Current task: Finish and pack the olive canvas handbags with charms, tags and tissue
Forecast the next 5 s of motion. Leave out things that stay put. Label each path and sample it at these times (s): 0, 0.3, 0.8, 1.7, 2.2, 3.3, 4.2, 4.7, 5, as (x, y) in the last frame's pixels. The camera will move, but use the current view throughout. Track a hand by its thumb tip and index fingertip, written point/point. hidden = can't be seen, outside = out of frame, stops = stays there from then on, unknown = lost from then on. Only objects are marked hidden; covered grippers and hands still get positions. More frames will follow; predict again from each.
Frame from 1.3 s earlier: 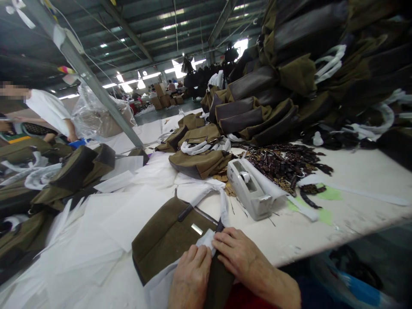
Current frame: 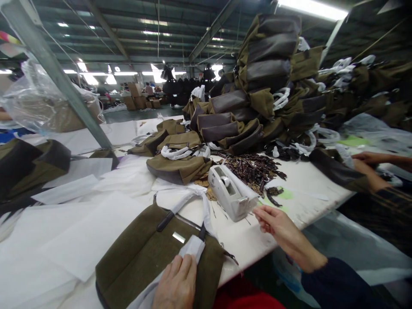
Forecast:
white tissue strap wrap: (161, 279) (159, 282) (155, 291) (150, 295) (145, 294) outside (148, 308) outside outside
piece of clear tape: (251, 209) (240, 222) (193, 246) (194, 254) hidden hidden hidden hidden hidden
left hand: (183, 271)/(194, 259) (184, 271)/(194, 259) (187, 273)/(195, 264) (186, 263)/(192, 261) (184, 264)/(193, 265) (165, 277)/(167, 259) outside unknown
right hand: (253, 207)/(257, 215) (240, 221)/(244, 227) (194, 248)/(199, 256) (196, 255)/(210, 264) (194, 259)/(193, 249) (172, 274)/(169, 260) (163, 279)/(164, 284) outside/(172, 304) outside/(170, 304)

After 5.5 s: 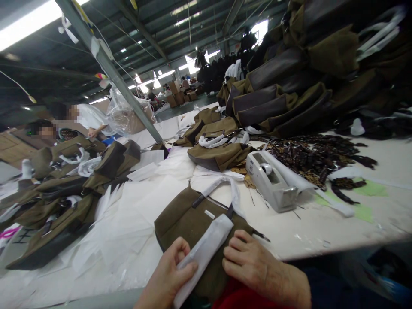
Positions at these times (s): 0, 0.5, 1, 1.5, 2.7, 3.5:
white tissue strap wrap: (203, 252) (217, 240) (215, 239) (215, 240) (209, 244) (207, 245)
piece of clear tape: hidden hidden (285, 182) (293, 199) (211, 258) (203, 252)
left hand: (199, 262)/(189, 259) (218, 250)/(207, 242) (217, 258)/(207, 242) (216, 258)/(206, 241) (209, 259)/(207, 244) (206, 257)/(208, 246)
right hand: (226, 266)/(231, 269) (284, 200)/(279, 193) (286, 181)/(288, 187) (298, 206)/(300, 210) (211, 259)/(223, 262) (215, 260)/(206, 253)

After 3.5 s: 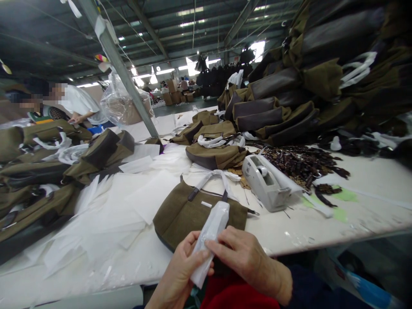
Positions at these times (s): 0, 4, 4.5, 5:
olive canvas handbag: (197, 220) (216, 233) stops
white tissue strap wrap: (210, 237) (232, 241) stops
left hand: (212, 248)/(209, 239) (211, 267)/(214, 250) (209, 265)/(215, 250) unknown
right hand: (217, 252)/(209, 245) (231, 181)/(231, 179) (233, 181)/(230, 180) (241, 145)/(239, 150)

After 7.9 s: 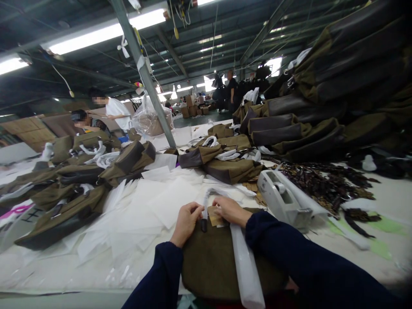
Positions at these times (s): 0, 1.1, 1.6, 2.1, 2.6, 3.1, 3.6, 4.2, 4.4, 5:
olive canvas handbag: (229, 256) (220, 254) stops
brown kraft hang tag: (216, 217) (209, 222) (208, 215) (199, 233) (201, 235) (202, 234) (202, 235) stops
right hand: (214, 213)/(212, 209) (207, 208)/(211, 210) (203, 203)/(206, 203) (202, 216)/(206, 217) (199, 216)/(200, 216) (200, 212)/(205, 213) (200, 210)/(206, 213) (202, 212)/(205, 213) stops

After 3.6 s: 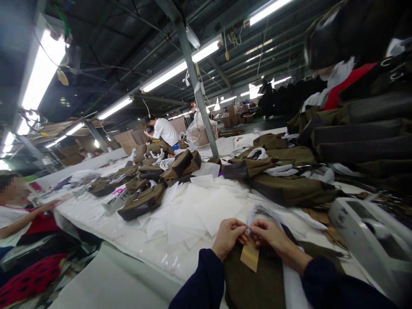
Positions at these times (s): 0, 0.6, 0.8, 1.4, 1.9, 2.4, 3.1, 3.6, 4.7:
brown kraft hang tag: (250, 255) (252, 255) (252, 256) (253, 257) (253, 258) (255, 258) (256, 259) stops
left hand: (250, 228)/(248, 230) (248, 227)/(247, 228) (248, 228)/(247, 229) (251, 230)/(250, 231) (254, 233)/(251, 235) (252, 232)/(248, 231) (254, 236)/(250, 236) (254, 233)/(249, 231) (258, 237)/(253, 240)
right hand: (248, 227)/(254, 232) (250, 230)/(253, 232) (249, 229)/(253, 232) (250, 232)/(254, 233) (253, 237)/(254, 236) (253, 234)/(255, 235) (254, 239)/(255, 238) (253, 235)/(255, 236) (258, 242)/(257, 240)

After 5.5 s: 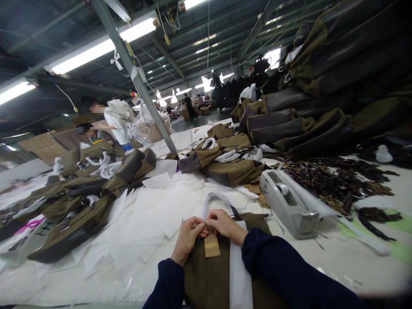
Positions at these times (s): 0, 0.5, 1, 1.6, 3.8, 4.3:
olive canvas handbag: (225, 266) (225, 266) (230, 263) (212, 233) (225, 237) hidden
white tissue strap wrap: (240, 269) (240, 269) (240, 269) (237, 254) (268, 267) hidden
brown kraft hang tag: (212, 245) (211, 246) (210, 243) (202, 235) hidden hidden
left hand: (207, 223)/(204, 226) (204, 220)/(202, 223) (190, 239)/(186, 232) (171, 237)/(161, 219) unknown
right hand: (207, 224)/(208, 225) (210, 216)/(209, 214) (251, 220)/(252, 215) (256, 197)/(256, 198) (230, 220)/(230, 210) unknown

